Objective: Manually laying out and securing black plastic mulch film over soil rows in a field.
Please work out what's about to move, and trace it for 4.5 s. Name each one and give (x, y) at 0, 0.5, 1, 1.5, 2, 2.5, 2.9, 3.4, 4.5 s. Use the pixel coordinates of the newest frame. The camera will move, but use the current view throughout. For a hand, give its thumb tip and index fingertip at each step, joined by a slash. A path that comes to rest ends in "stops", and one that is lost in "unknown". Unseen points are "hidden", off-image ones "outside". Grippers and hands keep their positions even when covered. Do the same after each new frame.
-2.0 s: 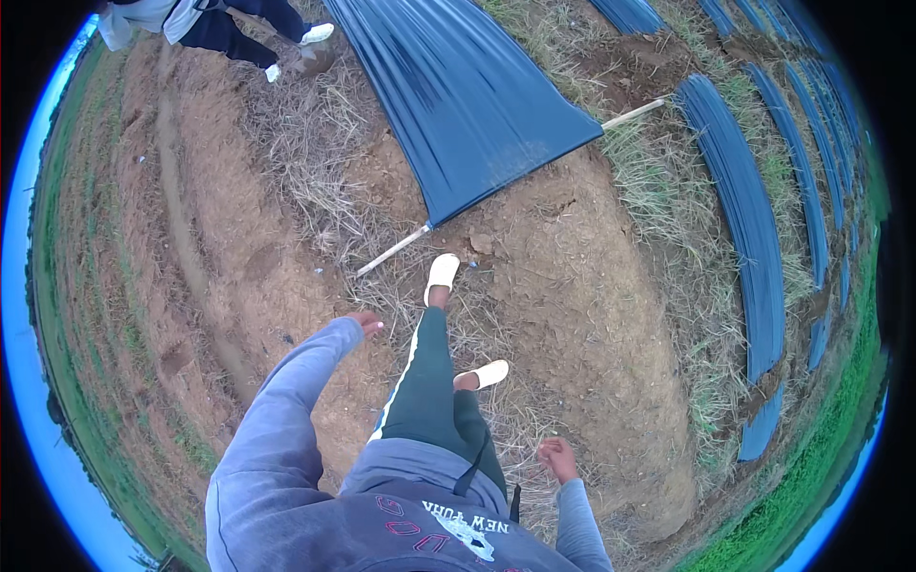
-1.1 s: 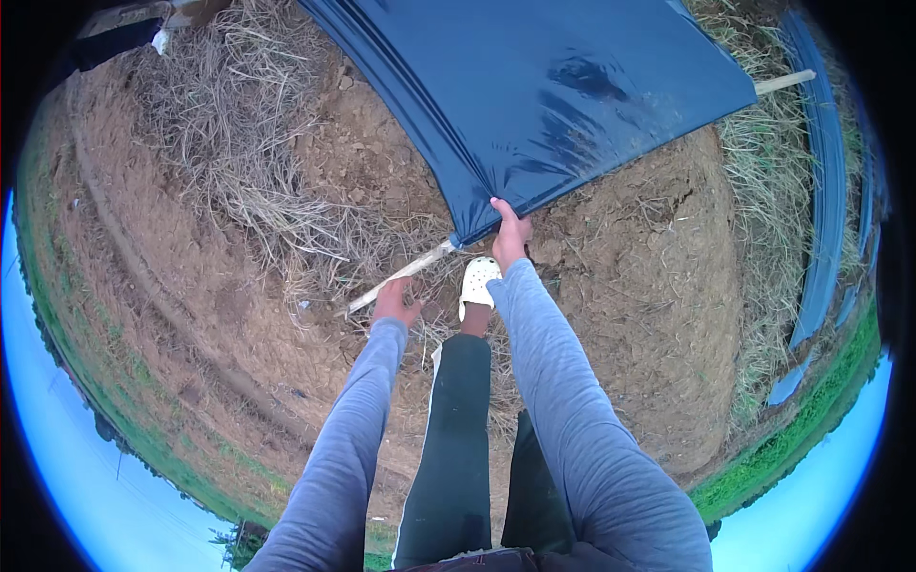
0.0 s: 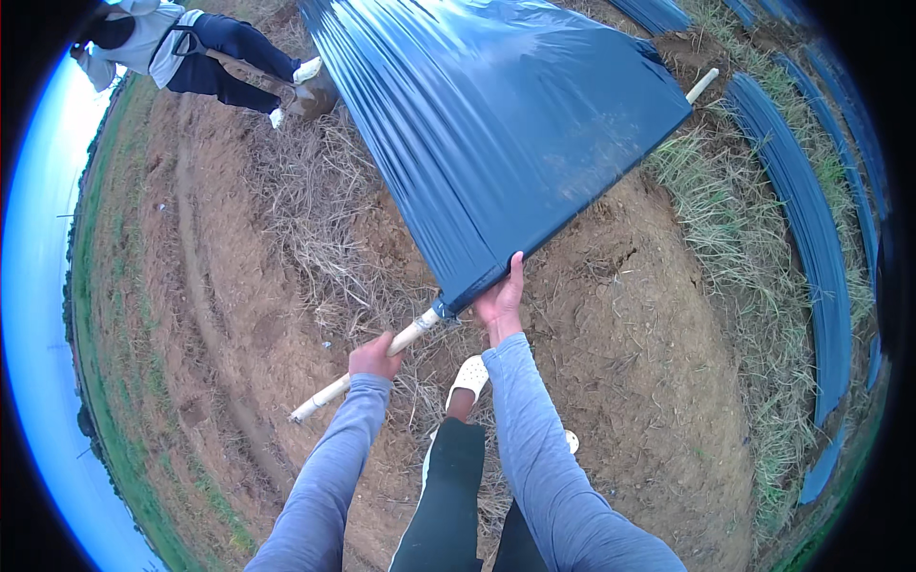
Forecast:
black plastic mulch film: (494, 136) (519, 167) (508, 208) (502, 213) (616, 235) (774, 403) (740, 518) (729, 560) (754, 570)
wooden pole with film roll core: (551, 232) (555, 269) (535, 297) (535, 311) (659, 386) outside outside outside hidden
left hand: (403, 347)/(390, 343) (404, 366)/(392, 360) (385, 378)/(382, 373) (377, 421)/(366, 416) (413, 493)/(401, 487) outside outside outside outside
right hand: (526, 256)/(494, 241) (529, 291)/(489, 273) (476, 358)/(441, 346) (421, 359)/(420, 374) (465, 457)/(470, 469) outside outside outside outside

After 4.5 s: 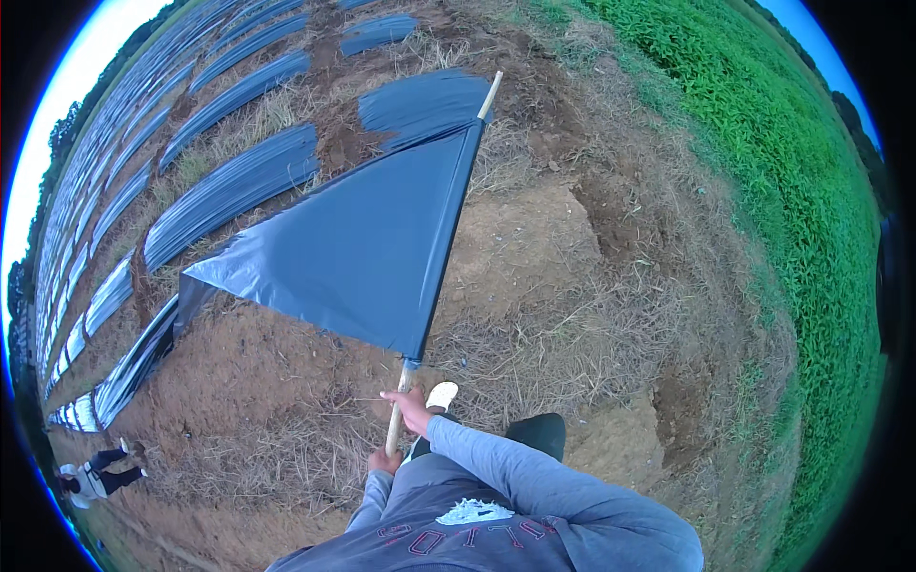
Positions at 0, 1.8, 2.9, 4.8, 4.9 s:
black plastic mulch film: (358, 250) (549, 234) (549, 234) (560, 179) (564, 183)
wooden pole with film roll core: (438, 272) (587, 214) (587, 214) (623, 164) (626, 165)
left hand: (402, 451)/(393, 452) (691, 240)/(684, 248) (625, 261)/(625, 264) (663, 271)/(663, 267) (671, 275)/(671, 271)
right hand: (384, 394)/(402, 385) (755, 182)/(753, 182) (566, 169)/(565, 172) (570, 97)/(571, 100) (576, 98)/(576, 101)

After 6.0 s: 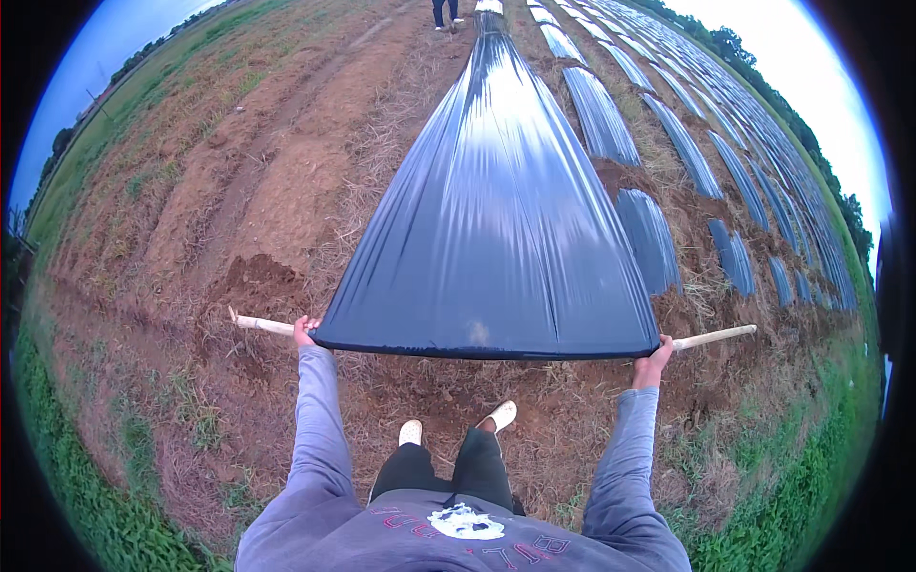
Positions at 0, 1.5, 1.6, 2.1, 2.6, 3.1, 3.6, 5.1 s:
black plastic mulch film: (490, 236) (481, 331) (474, 333) (468, 353) (470, 345) (470, 339) stops
wooden pole with film roll core: (491, 353) (481, 467) (476, 466) (467, 461) (468, 447) (471, 446) (470, 445) (474, 431)
left hand: (303, 314)/(304, 322) (339, 433)/(341, 440) (341, 433)/(343, 439) (358, 435)/(361, 438) (370, 431)/(369, 434) (373, 427)/(371, 433) (416, 416)/(407, 408) (430, 418)/(428, 416)
right hand: (663, 332)/(657, 329) (592, 450)/(592, 453) (582, 449)/(582, 452) (557, 451)/(556, 453) (548, 441)/(550, 444) (551, 438)/(552, 442) (550, 434)/(551, 438) (553, 416)/(554, 423)

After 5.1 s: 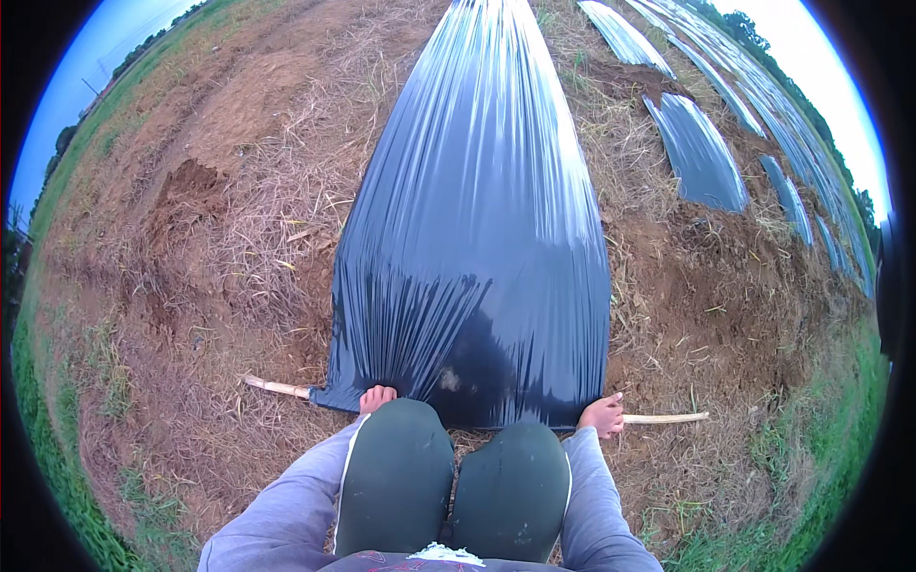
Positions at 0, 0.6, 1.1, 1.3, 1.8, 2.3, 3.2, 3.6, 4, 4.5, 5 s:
left hand: (394, 396)/(391, 393) (396, 396)/(392, 391) (394, 395)/(392, 391) (394, 396)/(391, 393) (390, 398)/(387, 394) (390, 400)/(386, 393) (373, 376)/(332, 349) (340, 357)/(339, 366) (337, 369)/(334, 379) (337, 374)/(335, 381) (334, 396)/(333, 406)
right hand: (619, 395)/(617, 409) (585, 364)/(586, 375) (581, 379)/(582, 388) (581, 382)/(582, 392) (579, 384)/(578, 393) (579, 382)/(579, 391) (575, 380)/(575, 390) (578, 378)/(578, 387) (585, 388)/(584, 398) (582, 397)/(582, 406) (583, 416)/(582, 424)

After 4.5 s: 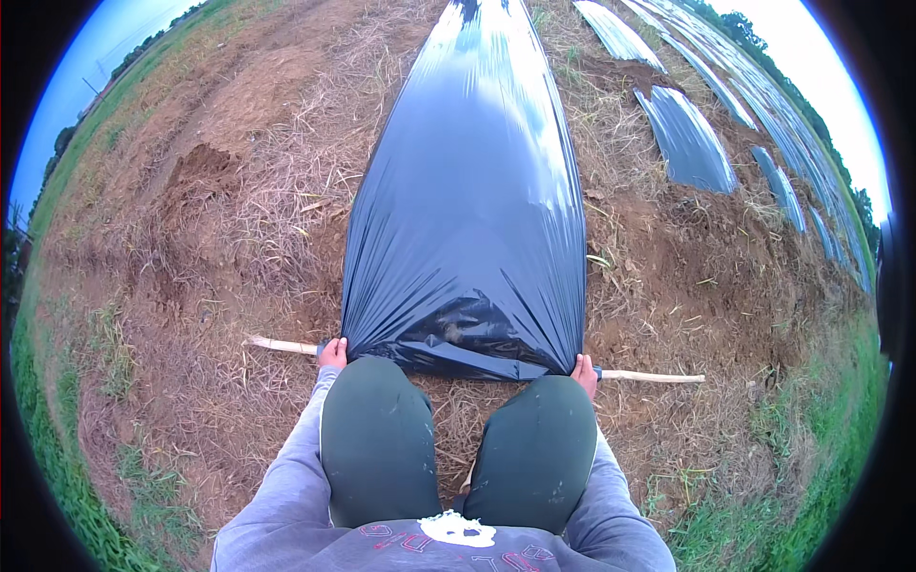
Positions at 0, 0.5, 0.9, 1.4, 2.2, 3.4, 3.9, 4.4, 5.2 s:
black plastic mulch film: (467, 222) (464, 226) (463, 233) (463, 231) (461, 212) (451, 201) (463, 214) stops
left hand: (345, 337)/(342, 345) (341, 358)/(340, 369) (339, 361)/(339, 373) (338, 359)/(338, 370) (338, 349)/(337, 358) (357, 335)/(360, 341) (348, 337)/(346, 345) (343, 335)/(343, 340) (345, 330)/(343, 340)
right hand: (581, 355)/(581, 365) (583, 372)/(582, 382) (583, 373)/(582, 383) (586, 370)/(585, 381) (582, 357)/(583, 368) (560, 321)/(562, 325) (585, 347)/(585, 355) stops

